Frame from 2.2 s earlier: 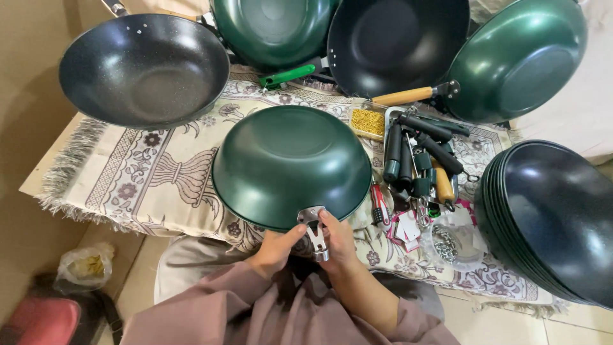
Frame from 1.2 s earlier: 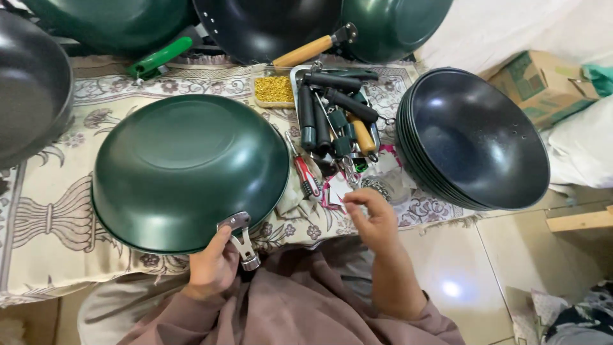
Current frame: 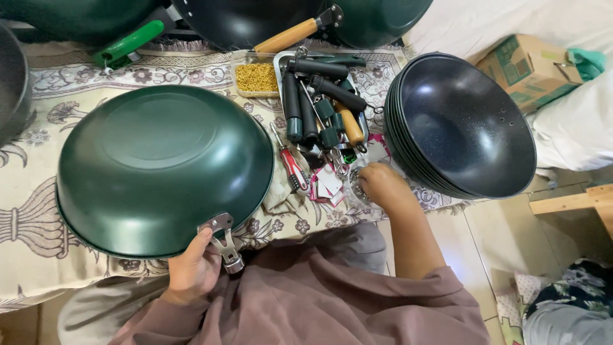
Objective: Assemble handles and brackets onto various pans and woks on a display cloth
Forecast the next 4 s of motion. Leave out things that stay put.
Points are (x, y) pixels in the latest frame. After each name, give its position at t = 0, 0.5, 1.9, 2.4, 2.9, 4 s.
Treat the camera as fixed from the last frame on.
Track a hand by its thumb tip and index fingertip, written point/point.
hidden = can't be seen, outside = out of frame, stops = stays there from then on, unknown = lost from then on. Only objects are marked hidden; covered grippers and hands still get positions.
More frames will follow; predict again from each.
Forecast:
metal handle bracket: (223, 241) (224, 239) (232, 236) (238, 234) (238, 236) (229, 241)
small silver screws: hidden hidden (278, 215) (240, 227) (239, 224) hidden
left hand: (210, 231)/(192, 209) (211, 231)/(191, 209) (225, 217)/(214, 207) (227, 215)/(215, 199) (230, 216)/(217, 199) (220, 221)/(221, 214)
right hand: (363, 179)/(364, 179) (376, 187)/(368, 187) (276, 215)/(279, 214) (219, 222)/(220, 221) (221, 216)/(223, 218) (214, 221)/(216, 217)

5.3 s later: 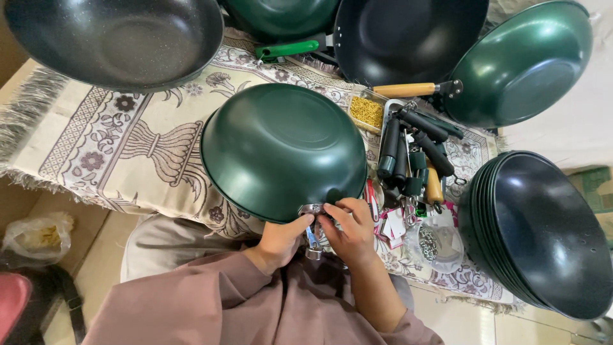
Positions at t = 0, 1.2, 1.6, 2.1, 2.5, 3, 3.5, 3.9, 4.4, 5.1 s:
left hand: (317, 215)/(311, 194) (318, 212)/(311, 190) (319, 212)/(315, 189) (319, 213)/(314, 191) (319, 212)/(316, 192) (322, 224)/(321, 203) (322, 218)/(322, 199) (322, 217)/(322, 196) (305, 216)/(303, 218) (313, 213)/(317, 199)

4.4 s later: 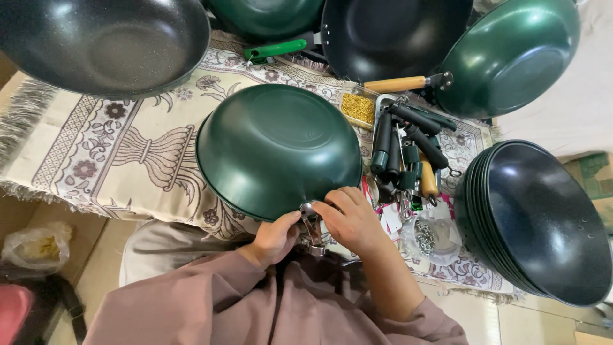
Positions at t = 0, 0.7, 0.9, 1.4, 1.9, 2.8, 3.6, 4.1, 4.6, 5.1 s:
left hand: (300, 215)/(299, 217) (306, 211)/(310, 197) (304, 211)/(308, 201) (307, 215)/(311, 198) (302, 216)/(303, 200) (299, 212)/(298, 190) (300, 217)/(303, 197) (291, 220)/(294, 205) (299, 221)/(305, 202) (295, 218)/(298, 201)
right hand: (325, 207)/(315, 207) (319, 208)/(319, 205) (321, 208)/(319, 202) (319, 208)/(320, 206) (340, 215)/(344, 206) (306, 244)/(320, 219) (321, 216)/(321, 208) (318, 204)/(318, 210) (317, 211)/(320, 209) (321, 209)/(317, 210)

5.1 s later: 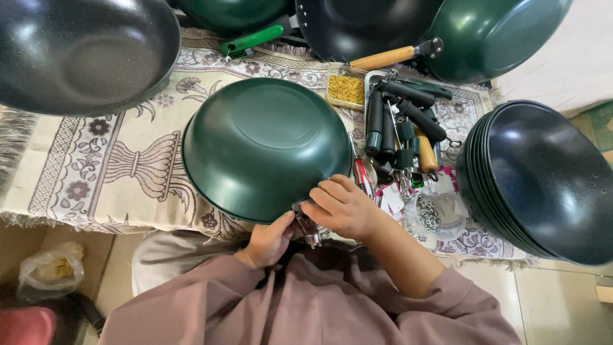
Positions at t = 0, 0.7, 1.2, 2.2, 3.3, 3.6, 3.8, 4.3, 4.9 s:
green wok without handle: (267, 149) (269, 149) (270, 153) (284, 163) (288, 155) (287, 158) (286, 157) (281, 155) (277, 153)
metal handle bracket: (306, 222) (305, 220) (304, 224) (330, 227) (330, 227) (330, 227) (328, 217) (325, 213) (320, 214)
left hand: (292, 213)/(293, 195) (290, 211)/(290, 196) (288, 239)/(290, 231) (295, 234)/(311, 225) (307, 223)/(309, 218) (306, 222)/(306, 217) (303, 217)/(304, 211) (299, 212)/(299, 204) (295, 210)/(294, 205)
right hand: (309, 204)/(307, 205) (323, 207)/(317, 198) (315, 212)/(313, 192) (369, 219)/(371, 217) (422, 214)/(420, 212) (427, 212)/(428, 207) (396, 217)/(399, 212) (304, 205)/(308, 195) (306, 194)/(308, 184)

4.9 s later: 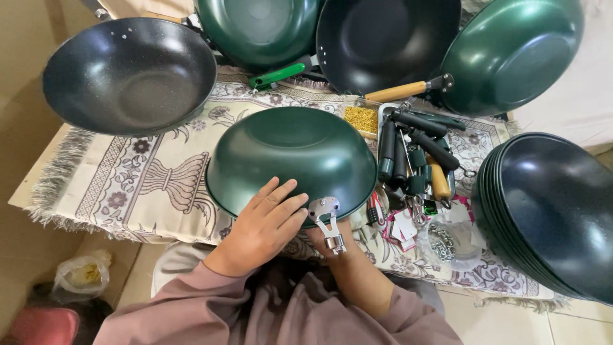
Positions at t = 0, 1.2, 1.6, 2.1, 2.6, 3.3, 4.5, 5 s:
green wok without handle: (291, 165) (297, 166) (295, 168) (301, 172) (306, 177) (302, 177) (299, 169) (299, 165)
metal handle bracket: (328, 221) (331, 225) (331, 228) (340, 234) (347, 239) (342, 237) (331, 234) (328, 231)
left hand: (304, 217)/(305, 212) (309, 218)/(310, 214) (309, 221)/(309, 217) (324, 236)/(325, 227) (330, 257)/(331, 250) (311, 274)/(315, 273) (314, 233)/(316, 224) (309, 231)/(310, 226)
right hand: (320, 211)/(322, 201) (336, 209)/(335, 201) (319, 209)/(318, 199) (334, 217)/(335, 207) (348, 225)/(338, 208) (344, 223)/(339, 211) (333, 242)/(320, 229) (460, 238)/(456, 231)

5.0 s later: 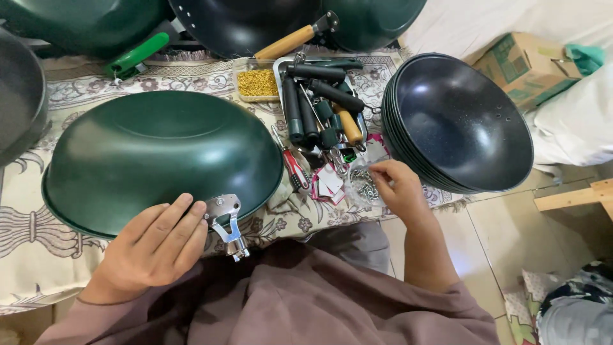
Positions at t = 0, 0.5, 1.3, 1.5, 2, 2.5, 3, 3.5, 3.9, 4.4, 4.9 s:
green wok without handle: (163, 163) (165, 160) (162, 164) (162, 162) (159, 162) (143, 168) (151, 161) (140, 166) (127, 165) stops
left hand: (203, 232)/(204, 226) (200, 230)/(201, 221) (197, 236)/(199, 230) (197, 237)/(199, 230) (199, 238)/(194, 233) (192, 236)/(188, 234) (200, 234)/(196, 226) (207, 241)/(204, 223) stops
right hand: (373, 176)/(369, 171) (380, 182)/(364, 174) (384, 181)/(362, 171) (375, 179)/(361, 169) (362, 179)/(361, 177) (360, 178)/(362, 177) (356, 170)/(356, 169) (240, 206)/(238, 206) (204, 204)/(210, 203) stops

